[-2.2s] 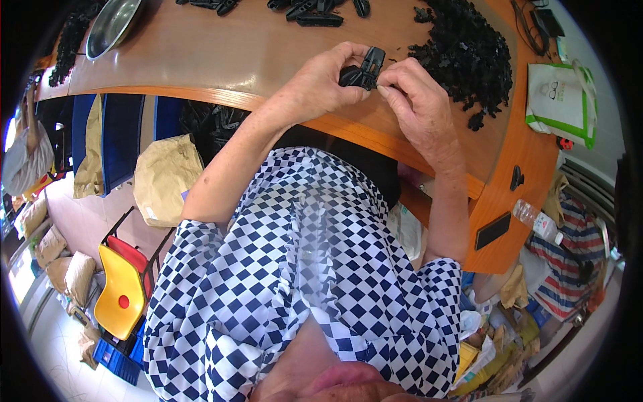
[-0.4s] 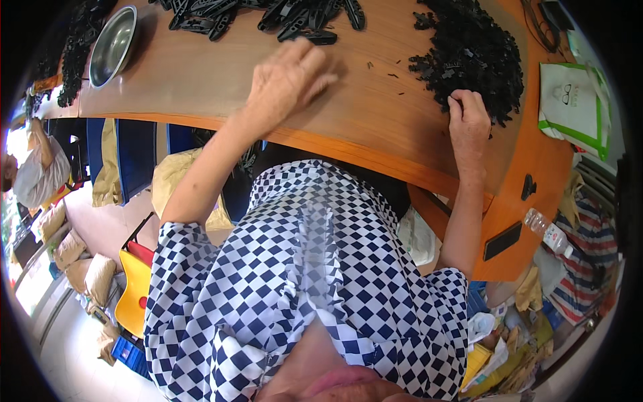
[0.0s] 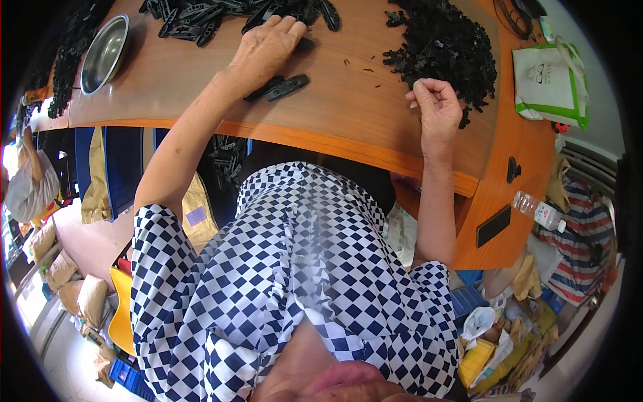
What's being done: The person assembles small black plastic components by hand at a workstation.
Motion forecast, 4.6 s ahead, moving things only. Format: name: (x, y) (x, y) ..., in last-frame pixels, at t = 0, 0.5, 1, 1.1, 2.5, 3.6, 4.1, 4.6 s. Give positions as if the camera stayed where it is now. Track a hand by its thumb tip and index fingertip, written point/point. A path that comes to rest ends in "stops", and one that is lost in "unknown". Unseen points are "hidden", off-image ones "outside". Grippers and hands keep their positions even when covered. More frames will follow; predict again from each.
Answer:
black plastic clip: (303, 45) (242, 74) (314, 136) (309, 135) (304, 118) (245, 92) (268, 123) (277, 117)
small black plastic insert: hidden (374, 97) (387, 52) (390, 45) (377, 30) (297, 75) hidden hidden
left hand: (287, 42)/(295, 32) (280, 65)/(277, 55) (326, 110)/(339, 120) (319, 108)/(335, 115) (315, 105)/(321, 99) (264, 85)/(281, 64) (296, 104)/(314, 90) (305, 111)/(320, 96)
right hand: (417, 83)/(417, 81) (376, 95)/(376, 90) (387, 55)/(391, 54) (387, 46)/(390, 45) (378, 33)/(382, 32) (305, 77)/(306, 76) (308, 103)/(315, 102) (312, 108)/(316, 103)

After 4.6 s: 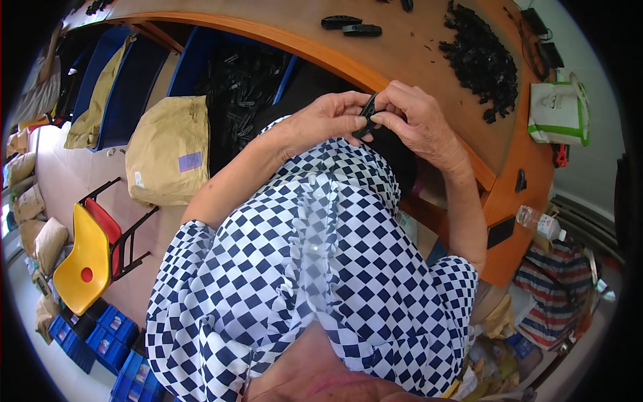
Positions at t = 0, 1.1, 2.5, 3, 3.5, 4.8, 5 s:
black plastic clip: (367, 116) (368, 102) hidden hidden hidden hidden hidden
brown paper sack: (169, 151) (169, 151) (169, 151) (165, 154) (165, 155) (155, 166) (158, 157)
left hand: (369, 119)/(380, 111) (368, 122)/(374, 86) (210, 88)/(208, 83) (210, 114)/(210, 108) (211, 126)/(213, 119) (206, 101)/(201, 96) (259, 45)/(251, 30)
right hand: (377, 119)/(381, 116) (377, 106)/(379, 106) (474, 96)/(479, 94) (464, 65)/(468, 65) (468, 68)/(468, 65) (447, 65)/(447, 63) (449, 68)/(451, 67)

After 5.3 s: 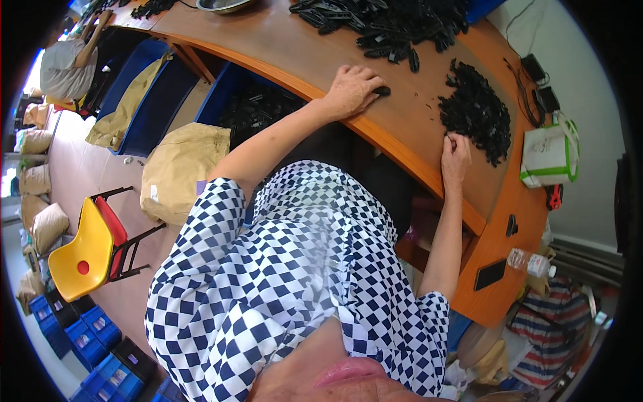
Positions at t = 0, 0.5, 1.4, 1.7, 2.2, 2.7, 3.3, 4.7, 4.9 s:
black plastic clip: (381, 90) (275, 43) (263, 51) stops
black plastic clip: hidden hidden (389, 99) (399, 122) (408, 125) (410, 131) (400, 132) (383, 132) (383, 133)
small black plastic insert: hidden (445, 143) (429, 142) (415, 139) hidden hidden hidden hidden hidden
left hand: (374, 95)/(380, 80) (275, 49)/(277, 37) (384, 119)/(379, 100) (403, 149)/(392, 119) (406, 151)/(403, 114) (403, 156)/(410, 126) (394, 144)/(394, 139) (403, 138)/(400, 131) (406, 141)/(402, 130)
right hand: (449, 138)/(451, 137) (448, 146)/(451, 145) (429, 149)/(430, 146) (414, 146)/(416, 143) (407, 137)/(407, 138) (402, 142)/(409, 130) (428, 171)/(436, 160) (423, 139)/(425, 139) (420, 137)/(421, 137)

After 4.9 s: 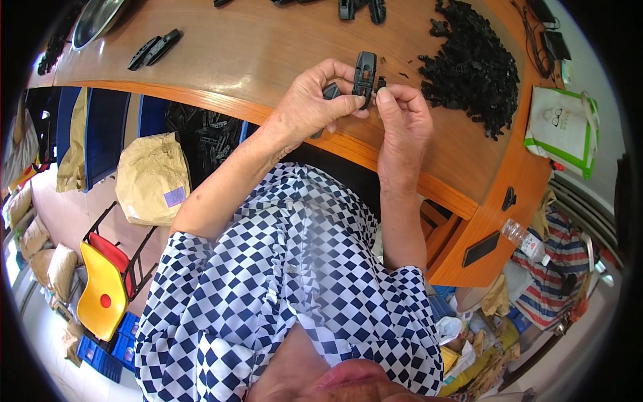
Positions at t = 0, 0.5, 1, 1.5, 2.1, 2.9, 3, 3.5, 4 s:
black plastic clip: (325, 102) (347, 103) (363, 114) (368, 130) (323, 97) (273, 67) stops
black plastic clip: (365, 78) (375, 85) (382, 99) (380, 118) (314, 79) (306, 66) stops
black plastic clip: hidden hidden hidden hidden (370, 7) (382, 8) (376, 18) (379, 61) (383, 63)
small black plastic insert: hidden hidden hidden hidden hidden (436, 108) (434, 105) (420, 75) hidden
left hand: (366, 99)/(362, 82) (373, 112)/(371, 77) (378, 127)/(382, 86) (377, 140)/(393, 103) (303, 76)/(311, 58) (368, 11)/(373, 1) (374, 25)/(379, 13) (380, 68)/(381, 50) (388, 86)/(387, 49)
right hand: (384, 92)/(387, 91) (384, 98)/(384, 101) (387, 107)/(397, 93) (376, 126)/(377, 108) (438, 105)/(446, 96) (436, 113)/(444, 113) (437, 111)/(441, 109) (422, 82)/(424, 79) (392, 76)/(389, 75)

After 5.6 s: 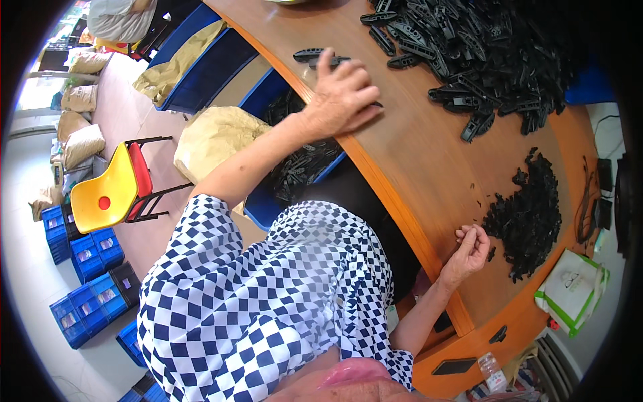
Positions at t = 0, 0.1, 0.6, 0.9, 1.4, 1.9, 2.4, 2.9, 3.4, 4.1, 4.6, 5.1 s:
black plastic clip: hidden hidden hidden hidden (380, 47) (386, 79) (433, 170) (443, 190) (434, 215) (453, 210) (456, 225) hidden
small black plastic insert: (491, 253) (491, 253) (491, 253) (491, 253) (492, 251) (466, 205) (450, 186) hidden hidden hidden hidden hidden
left hand: (377, 111)/(373, 100) (358, 91)/(353, 77) (282, 91)/(275, 86) (329, 54)/(336, 36) (374, 45)/(377, 34) (379, 74)/(387, 73) (426, 167)/(442, 162) (438, 187)/(450, 183) (434, 211)/(443, 208) (443, 227)/(461, 193) (443, 239)/(468, 219) (462, 133)/(462, 119)
right hand: (472, 230)/(472, 225) (473, 230)/(472, 226) (494, 264)/(497, 259) (490, 261)/(497, 259) (491, 252)/(495, 254) (461, 210)/(463, 208) (447, 190)/(448, 188) (456, 201)/(455, 199) (446, 226)/(450, 227) (451, 215)/(454, 200) (449, 226)/(453, 211) (485, 239)/(492, 233)

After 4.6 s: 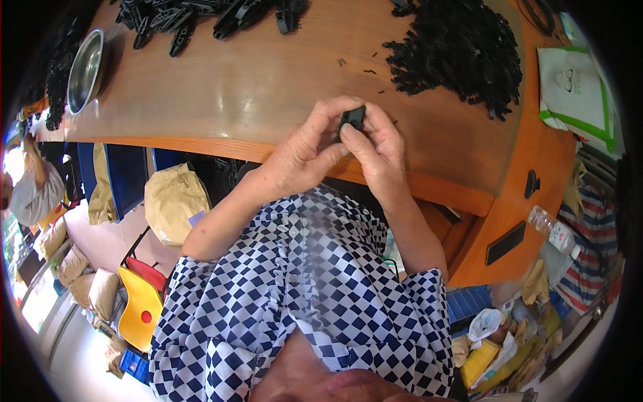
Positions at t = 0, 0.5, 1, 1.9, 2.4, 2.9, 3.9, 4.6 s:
black plastic clip: (352, 121) hidden hidden (346, 83) (343, 78) (336, 76) (315, 110) hidden
black plastic clip: hidden hidden (288, 34) (360, 69) (364, 64) (354, 61) (336, 92) (265, 98)
small black plastic insert: hidden hidden (413, 96) (380, 80) (384, 69) (359, 77) hidden hidden
left hand: (350, 146)/(358, 103) (290, 28)/(277, 17) (276, 45)/(267, 30) (377, 95)/(359, 77) (376, 90)/(363, 71) (362, 92)/(354, 64) (341, 116)/(337, 68) (269, 103)/(271, 87)
right hand: (343, 129)/(341, 108) (422, 100)/(424, 88) (417, 100)/(420, 93) (388, 71)/(390, 73) (390, 67)/(389, 66) (371, 79)/(371, 76) (333, 100)/(327, 81) (349, 101)/(363, 90)

